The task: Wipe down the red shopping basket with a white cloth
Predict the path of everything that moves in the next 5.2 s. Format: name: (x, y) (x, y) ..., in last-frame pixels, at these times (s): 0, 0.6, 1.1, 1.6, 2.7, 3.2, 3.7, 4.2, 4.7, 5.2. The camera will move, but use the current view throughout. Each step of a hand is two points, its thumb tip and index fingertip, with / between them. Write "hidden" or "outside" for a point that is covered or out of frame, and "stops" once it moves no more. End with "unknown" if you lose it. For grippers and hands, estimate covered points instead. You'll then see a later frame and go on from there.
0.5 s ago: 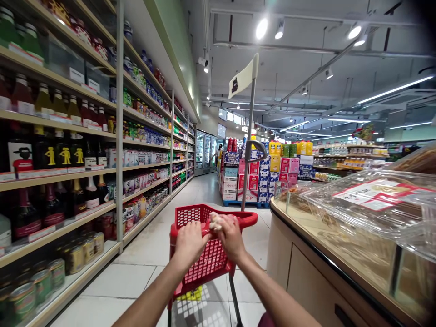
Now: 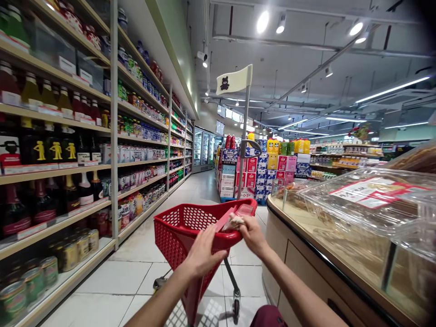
small red shopping cart with flag: (199, 243) (205, 238) (203, 219) (210, 217) (210, 217) (210, 217) (210, 217) (210, 217) (228, 228) (225, 239)
white cloth: (234, 222) (252, 222) (235, 221) (244, 227) (231, 245) (236, 243) (250, 243) (262, 242) (263, 224) (293, 217)
left hand: (218, 251)/(212, 227) (211, 243)/(210, 239) (219, 241)/(222, 237) (242, 224)/(239, 223) (233, 244)/(231, 240) (237, 240)/(234, 233) (246, 238)/(246, 234) (260, 254)/(261, 241) (223, 240)/(225, 238) (214, 247)/(217, 246)
right hand: (239, 226)/(233, 225) (248, 228)/(241, 222) (244, 225)/(237, 219) (247, 229)/(245, 227) (243, 241)/(249, 235) (238, 239)/(240, 236) (250, 239)/(249, 242) (258, 246)/(256, 238) (280, 225)/(271, 219) (288, 226)/(279, 222)

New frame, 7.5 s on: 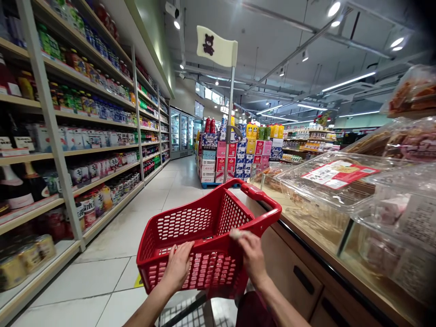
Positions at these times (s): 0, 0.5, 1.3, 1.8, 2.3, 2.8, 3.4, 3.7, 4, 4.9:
white cloth: (234, 234) (204, 265) (173, 254) (207, 277) (235, 234) (242, 252) (257, 208) (250, 214) (257, 206) (244, 212)
left hand: (183, 260)/(195, 244) (155, 272)/(170, 251) (140, 279)/(156, 256) (164, 271)/(176, 249) (186, 261)/(195, 240) (186, 262)/(198, 239) (183, 263)/(196, 241) (185, 267)/(198, 242) (196, 261)/(203, 240) (198, 265)/(206, 242)
right hand: (243, 252)/(236, 245) (209, 266)/(202, 264) (175, 274)/(170, 270) (209, 267)/(204, 268) (239, 253)/(233, 252) (251, 239)/(247, 244) (253, 213)/(247, 213) (258, 223)/(248, 219) (262, 215)/(255, 212) (251, 226)/(243, 216)

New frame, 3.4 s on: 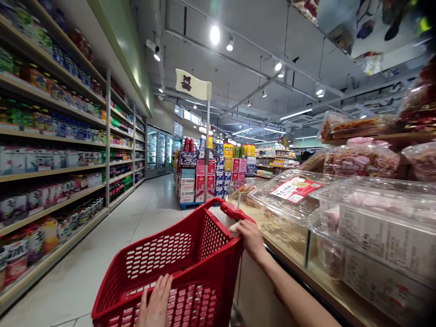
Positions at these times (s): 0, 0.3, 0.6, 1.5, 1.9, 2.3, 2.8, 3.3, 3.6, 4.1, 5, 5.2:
small red shopping cart with flag: (174, 272) (176, 278) (178, 273) (187, 271) (188, 274) (189, 274) (191, 273) (192, 274) (196, 272) (193, 274) stops
white cloth: (234, 229) (228, 236) (235, 227) (223, 235) (217, 240) (220, 248) (243, 225) (212, 253) (223, 255) (176, 276) (160, 281) (152, 285)
left hand: (153, 313)/(172, 278) (156, 318)/(173, 279) (170, 306)/(180, 275) (173, 312)/(183, 278) (170, 318)/(180, 280) (168, 322)/(180, 282) (170, 320)/(180, 280) (200, 281)/(199, 255) (217, 263)/(219, 254) (160, 293)/(169, 277) (143, 301)/(157, 283) (143, 299)/(154, 280)
right hand: (231, 236)/(226, 236) (237, 246)/(227, 243) (240, 236)/(233, 234) (230, 250)/(222, 240) (229, 248)/(226, 244) (233, 249)/(225, 243) (239, 238)/(235, 228) (224, 258)/(220, 246) (240, 256)/(237, 241) (219, 265)/(214, 255) (219, 267)/(214, 256) (216, 267)/(211, 256)

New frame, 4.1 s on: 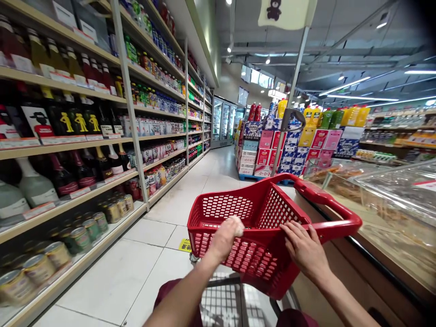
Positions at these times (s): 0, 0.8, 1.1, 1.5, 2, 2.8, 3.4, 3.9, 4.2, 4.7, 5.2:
small red shopping cart with flag: (253, 232) (254, 229) (253, 230) (252, 230) (250, 230) (246, 230) (245, 228) (240, 229) (243, 230) (245, 234) (247, 233)
white cloth: (237, 226) (224, 224) (218, 224) (219, 223) (222, 222) (230, 223) (296, 221) (314, 223) (266, 222) (255, 228) (206, 224)
left hand: (224, 233)/(231, 224) (212, 232)/(222, 224) (212, 230)/(220, 222) (211, 229)/(220, 221) (206, 232)/(215, 221) (223, 231)/(232, 222) (291, 230)/(297, 218) (304, 232)/(310, 221) (269, 231)/(275, 222) (239, 236)/(248, 227) (202, 234)/(210, 224)
right hand: (285, 238)/(279, 226) (285, 239)/(279, 226) (281, 237)/(276, 225) (279, 238)/(274, 225) (279, 241)/(272, 226) (291, 233)/(287, 219) (330, 225)/(325, 210) (329, 229)/(323, 212) (306, 228)/(302, 215) (272, 233)/(267, 224) (255, 239)/(249, 229)

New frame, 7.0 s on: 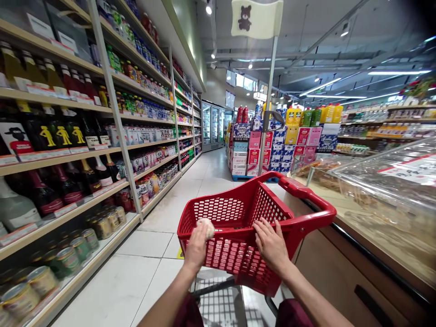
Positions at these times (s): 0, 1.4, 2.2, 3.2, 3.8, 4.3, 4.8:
white cloth: (206, 228) (269, 217) (306, 210) (308, 210) (265, 219) (290, 211) (276, 207)
left hand: (202, 238)/(211, 225) (214, 243)/(217, 225) (215, 245)/(216, 225) (215, 245)/(216, 225) (215, 246)/(216, 225) (216, 246)/(216, 226) (208, 241)/(209, 227)
right hand: (258, 234)/(251, 225) (271, 227)/(263, 219) (311, 216)/(303, 208) (299, 218)/(290, 210) (285, 226)/(274, 218) (290, 223)/(283, 214) (276, 215)/(269, 208)

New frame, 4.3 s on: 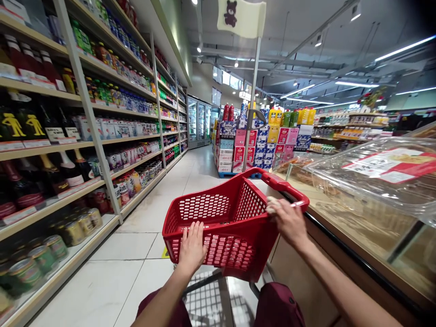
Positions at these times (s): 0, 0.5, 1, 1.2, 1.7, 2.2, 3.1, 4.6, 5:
small red shopping cart with flag: (225, 224) (224, 221) (225, 212) (225, 207) (227, 212) (233, 210) (225, 206) (231, 208) (231, 208)
white cloth: (272, 205) (259, 202) (231, 209) (222, 219) (234, 226) (233, 229) (222, 225) (251, 244) (231, 237)
left hand: (203, 244)/(203, 224) (195, 239)/(196, 225) (206, 248)/(204, 230) (213, 253)/(213, 231) (205, 247)/(207, 227) (211, 247)/(217, 228) (213, 250)/(218, 229) unknown
right hand: (272, 216)/(266, 208) (259, 210)/(253, 204) (234, 220)/(225, 211) (230, 225)/(221, 217) (240, 236)/(231, 229) (238, 235)/(231, 226) (233, 234)/(228, 225) (251, 252)/(246, 240) (232, 251)/(226, 242)

